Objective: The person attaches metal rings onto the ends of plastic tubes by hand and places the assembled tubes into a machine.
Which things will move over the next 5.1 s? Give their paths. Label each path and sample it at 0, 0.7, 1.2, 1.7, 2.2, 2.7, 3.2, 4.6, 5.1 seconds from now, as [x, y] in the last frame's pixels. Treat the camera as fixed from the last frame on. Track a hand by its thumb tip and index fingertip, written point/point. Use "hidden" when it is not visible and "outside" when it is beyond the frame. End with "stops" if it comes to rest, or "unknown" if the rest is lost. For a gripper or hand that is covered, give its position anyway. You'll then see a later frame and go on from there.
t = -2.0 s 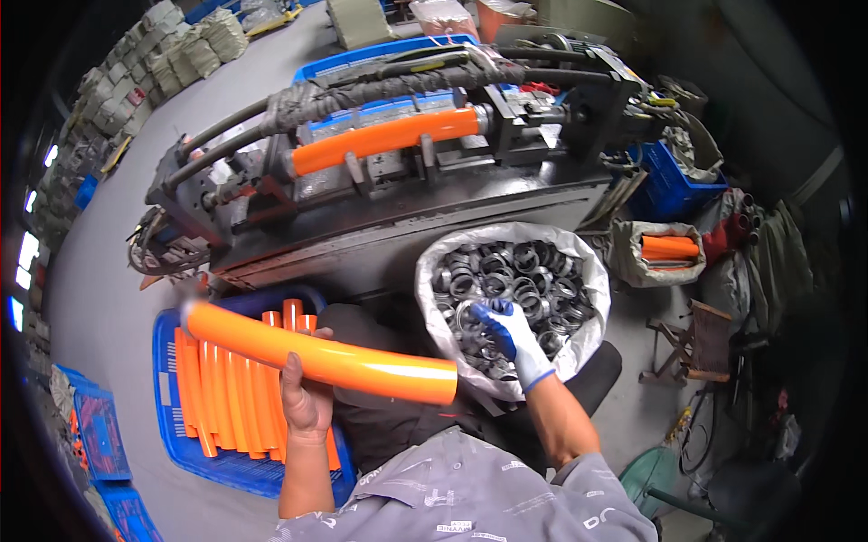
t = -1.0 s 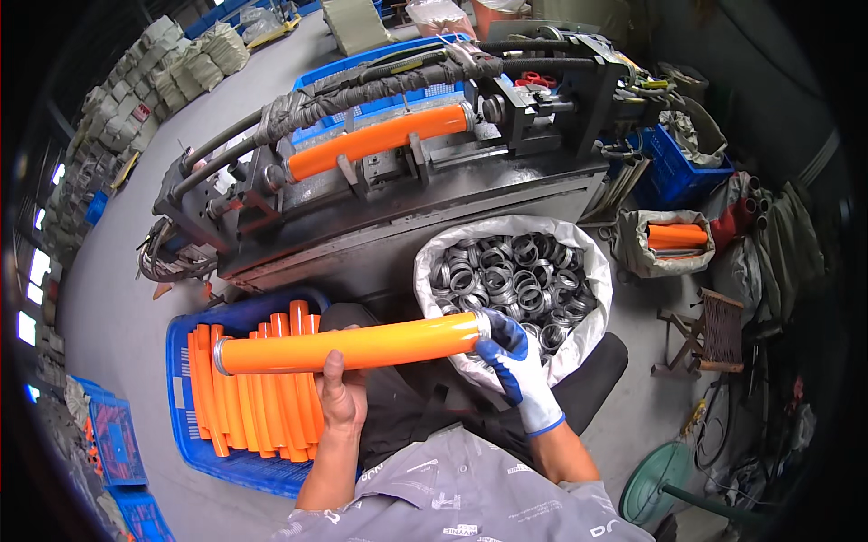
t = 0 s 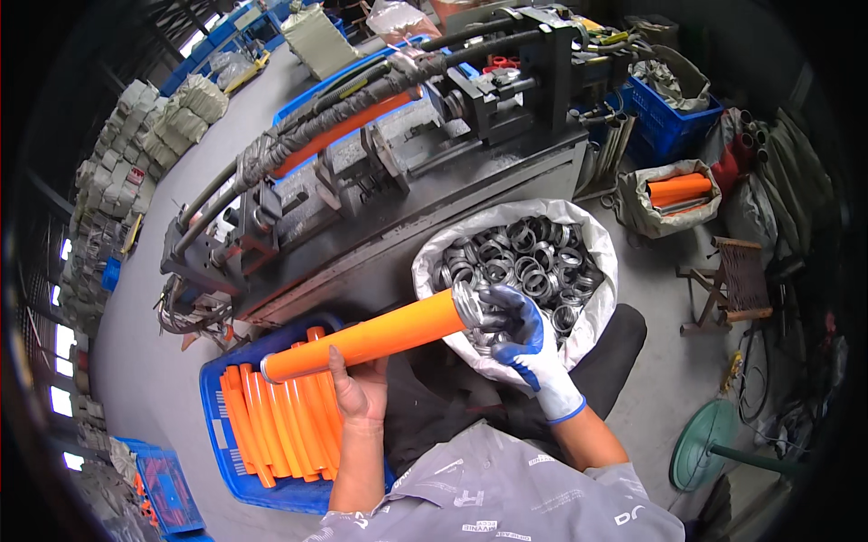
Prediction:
orange plastic tube: [366, 340] [339, 151] [346, 162] stops
orange plastic tube: hidden hidden hidden [350, 412] [358, 404] [329, 337] [384, 375] [384, 366] [368, 378]
silver metal ring: [266, 369] [244, 209] [263, 217] stops
silver metal ring: [468, 306] [437, 102] [434, 113] [424, 120] stops
silver metal ring: hidden hidden hidden hidden hidden [505, 326] [500, 331] [451, 313] [250, 347]
left hand: [331, 351]/[342, 331] [328, 142]/[337, 142] [352, 159]/[355, 161] [288, 352]/[281, 350] [371, 397]/[339, 386] [347, 367]/[325, 328] [395, 396]/[394, 348] [392, 393]/[380, 339] [316, 364]/[335, 349]
right hand: [489, 350]/[494, 290] [511, 335]/[532, 303] [516, 334]/[534, 301] [515, 336]/[532, 303] [550, 340]/[551, 306] [531, 301]/[494, 294] [523, 326]/[518, 326] [530, 297]/[536, 262] [523, 326]/[527, 308]

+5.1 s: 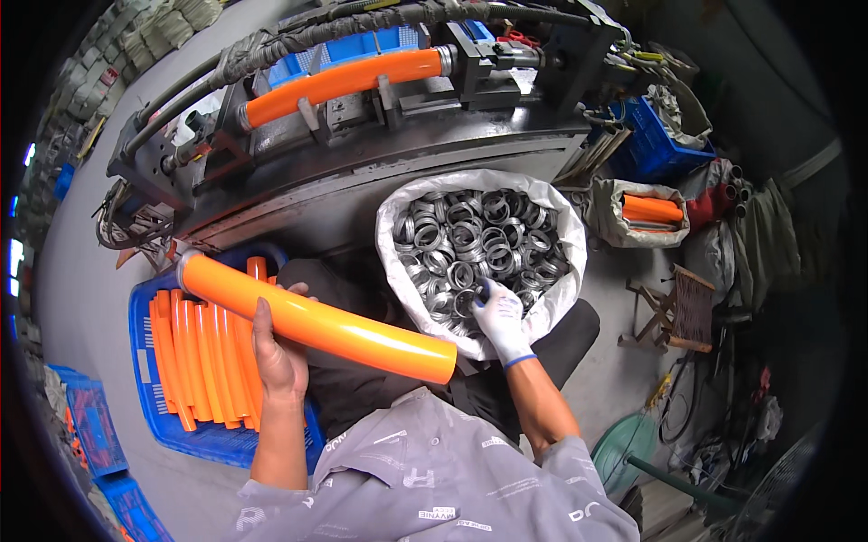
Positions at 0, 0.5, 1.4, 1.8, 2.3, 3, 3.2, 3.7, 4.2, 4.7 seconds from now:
orange plastic tube: [319, 327] [346, 313] [326, 300] [240, 287] [305, 330] [301, 357] [300, 353] [346, 348] [319, 244] [347, 89]
silver metal ring: [187, 271] [214, 314] [209, 307] [295, 397] hidden hidden hidden hidden [208, 263] [214, 140]
silver metal ring: [481, 290] [476, 309] [462, 298] [182, 203] [159, 275] [169, 297] [171, 290] [310, 270] [457, 235] [488, 62]
left hand: [260, 301]/[283, 286] [291, 308]/[306, 298] [265, 295]/[282, 283] [309, 304]/[287, 277] [217, 277]/[267, 237] [212, 268]/[250, 235] [217, 267]/[247, 235] [378, 397]/[360, 294] [264, 244]/[296, 230] [315, 91]/[328, 86]
right hand: [476, 297]/[483, 279] [488, 302]/[469, 281] [467, 326]/[471, 264] [450, 335]/[463, 270] [400, 403]/[396, 345] [406, 428]/[399, 394] [406, 426]/[399, 392] [411, 416]/[405, 369] [494, 282]/[524, 250] [485, 304]/[507, 273]

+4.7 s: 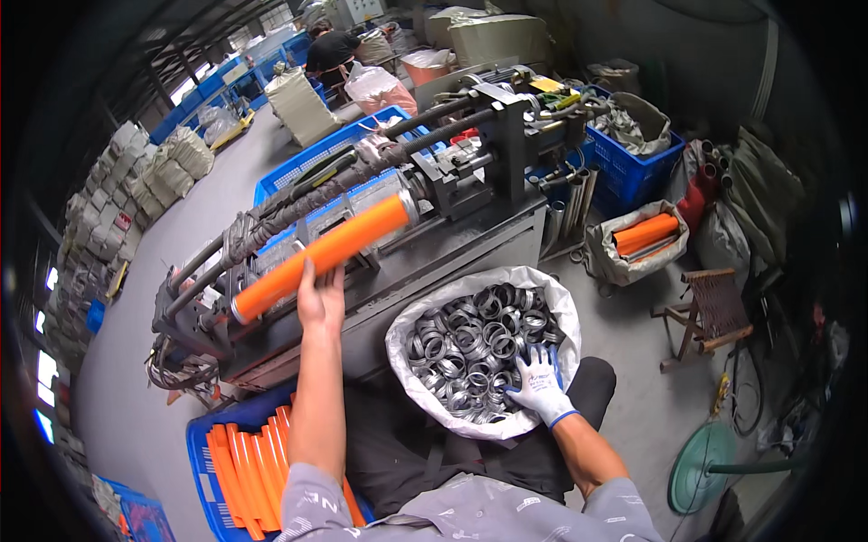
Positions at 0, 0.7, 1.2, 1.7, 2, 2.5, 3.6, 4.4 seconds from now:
orange plastic tube: [323, 256] [330, 239] [321, 242] stops
orange plastic tube: hidden hidden [319, 450] [326, 449] [299, 443] [376, 432] [391, 441] [376, 427]
silver metal ring: [237, 310] [256, 284] stops
silver metal ring: [408, 207] [402, 198] [387, 204] stops
silver metal ring: hidden hidden hidden hidden hidden [446, 402] [464, 399] [273, 433]
left hand: [303, 257]/[314, 249] [318, 235]/[330, 238] [281, 410]/[269, 409] [339, 460]/[313, 455] [315, 468]/[288, 454] [363, 457]/[354, 422] [378, 465]/[374, 429] [342, 431]/[357, 417]
right hand: [506, 389]/[519, 356] [509, 381]/[523, 351] [532, 356]/[545, 333] [541, 363]/[543, 338] [547, 368]/[539, 358] [493, 376]/[466, 361] [481, 378]/[487, 335] [497, 356]/[489, 342]

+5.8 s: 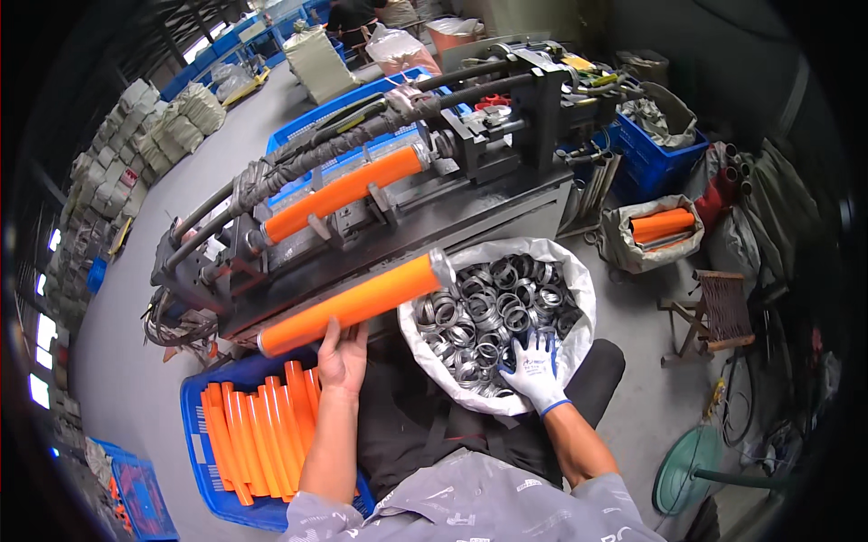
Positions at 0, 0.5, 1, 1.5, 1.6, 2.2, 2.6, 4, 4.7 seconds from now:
orange plastic tube: [350, 305] [334, 181] [347, 187] stops
silver metal ring: [262, 343] [240, 231] [263, 235] stops
silver metal ring: [442, 268] [436, 138] [434, 144] [424, 152] stops
silver metal ring: hidden hidden hidden hidden hidden hidden hidden [384, 327] [398, 391]
left hand: [327, 318]/[338, 306] [324, 177]/[330, 175] [346, 178]/[349, 184] [349, 212]/[352, 215] [340, 241]/[339, 240] [340, 339]/[335, 331] [427, 373]/[424, 371] [397, 334]/[396, 335] [379, 397]/[397, 399]
right hand: [500, 367]/[518, 336] [501, 370]/[518, 337] [502, 369]/[520, 337] [504, 371]/[521, 338] [504, 370]/[521, 337] [524, 364]/[538, 330] [516, 373]/[526, 328] [511, 370]/[524, 330] [404, 415]/[400, 353]

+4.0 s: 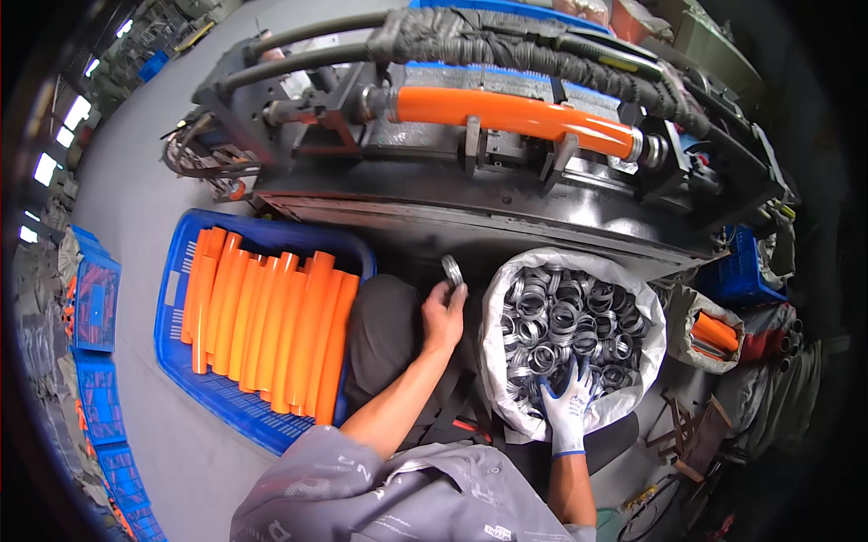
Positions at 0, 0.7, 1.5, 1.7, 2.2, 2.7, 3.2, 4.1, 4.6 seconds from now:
orange plastic tube: [308, 329] [308, 329] [321, 299] [420, 392] [424, 405] [426, 406] [425, 405] [436, 394] [447, 375]
silver metal ring: [452, 272] [461, 426] [543, 418] [549, 422] [548, 421] [552, 429] [548, 428] [492, 269] [297, 330]
left hand: [463, 289]/[459, 287] [441, 387]/[462, 400] [332, 326]/[320, 294] [388, 399]/[409, 354] [404, 410]/[434, 372] [413, 408]/[444, 375] [411, 407]/[440, 372] [437, 419]/[451, 365] [388, 340]/[408, 328]
right hand: [542, 385]/[576, 356] [468, 430]/[493, 352] [559, 402]/[534, 356] [549, 424]/[544, 361] [522, 428]/[541, 376] [513, 417]/[551, 369] [515, 407]/[550, 363] [538, 371]/[557, 350] [574, 385]/[557, 373]

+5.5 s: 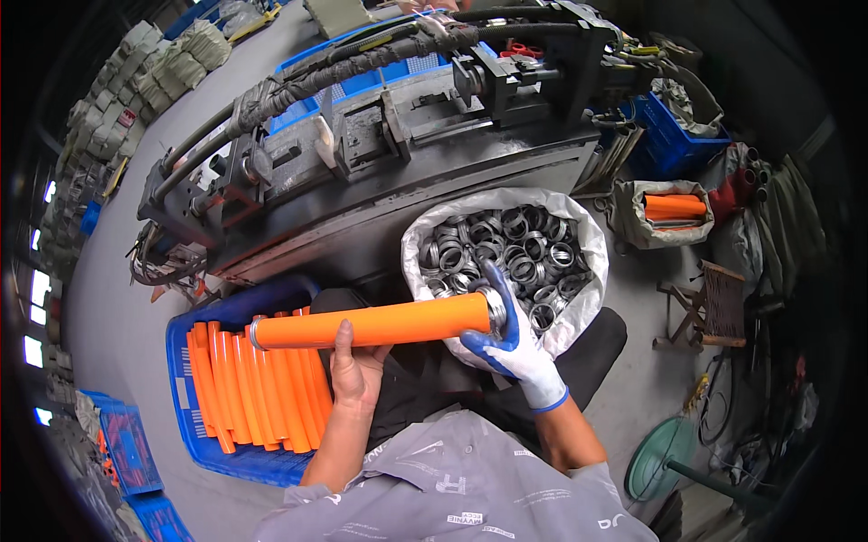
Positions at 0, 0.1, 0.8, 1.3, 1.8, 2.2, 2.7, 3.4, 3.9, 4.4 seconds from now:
orange plastic tube: [373, 325] [372, 324] [372, 319] [365, 156] [363, 113] [350, 123] stops
silver metal ring: [254, 333] [255, 336] [260, 333] [245, 202] [263, 155] [257, 165] stops
silver metal ring: [494, 313] [493, 310] [486, 302] [486, 122] [465, 85] [448, 88] stops
left hand: [344, 322]/[356, 316] [344, 321]/[359, 317] [341, 312]/[358, 307] [340, 159]/[350, 152] [358, 104]/[363, 114] [354, 118]/[364, 127] [481, 379]/[487, 379] [437, 447]/[488, 446] [348, 461]/[448, 485] [277, 327]/[306, 324]
right hand: [466, 335]/[489, 270] [466, 333]/[493, 268] [468, 326]/[511, 259] [487, 322]/[517, 287] unknown

